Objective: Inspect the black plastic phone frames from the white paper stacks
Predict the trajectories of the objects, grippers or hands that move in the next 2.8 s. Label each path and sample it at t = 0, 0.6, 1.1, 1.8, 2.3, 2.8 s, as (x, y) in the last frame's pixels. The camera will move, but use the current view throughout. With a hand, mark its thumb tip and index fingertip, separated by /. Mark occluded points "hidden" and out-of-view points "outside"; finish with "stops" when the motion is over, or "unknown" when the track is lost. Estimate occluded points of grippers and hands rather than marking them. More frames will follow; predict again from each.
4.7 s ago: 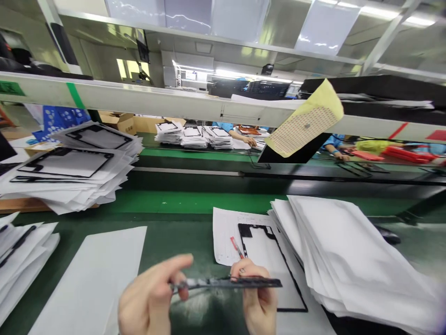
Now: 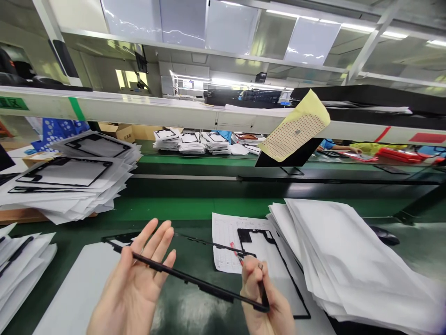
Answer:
black plastic frame: (190, 267) (201, 266) (207, 248) (213, 274) (191, 286) (205, 290)
left hand: (135, 243)/(148, 218) (159, 225)/(164, 249) (163, 242)/(178, 224) (161, 271)/(186, 266) (149, 265)/(167, 273) unknown
right hand: (257, 262)/(255, 262) (244, 263)/(224, 251) (250, 250)/(237, 228) (234, 266)/(226, 258) (230, 289)/(221, 279) (190, 309)/(196, 313)

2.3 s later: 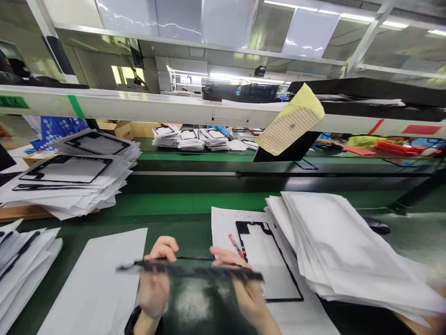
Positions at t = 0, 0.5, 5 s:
black plastic frame: (192, 269) (204, 269) hidden
right hand: (228, 272)/(219, 263) (190, 283)/(196, 288) unknown

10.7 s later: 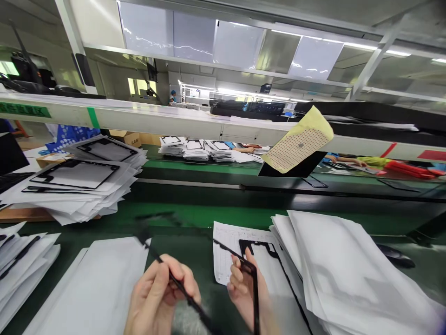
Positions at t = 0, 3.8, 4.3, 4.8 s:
black plastic frame: hidden (236, 285) (255, 302) (234, 289)
left hand: (173, 262)/(178, 280) (182, 290)/(208, 252) unknown
right hand: (246, 249)/(235, 265) (255, 286)/(251, 283) (247, 290)/(240, 285) (250, 287)/(242, 286)

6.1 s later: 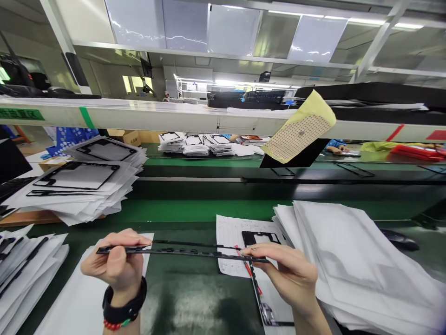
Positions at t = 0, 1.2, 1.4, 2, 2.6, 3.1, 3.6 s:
black plastic frame: (185, 250) (176, 258) (203, 240) (210, 238) (210, 250) (205, 265) (176, 275)
right hand: (253, 257)/(252, 257) (241, 281)/(228, 279) (254, 224)/(244, 236) (264, 255)/(245, 242) (296, 292)/(250, 253) (242, 253)/(237, 272) (235, 270)/(231, 267)

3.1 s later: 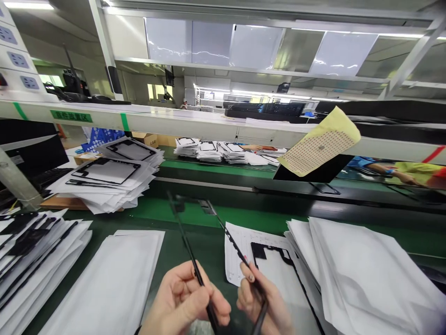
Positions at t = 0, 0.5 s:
black plastic frame: (217, 265) (185, 274)
right hand: (253, 261)/(247, 280) (244, 279)/(239, 277)

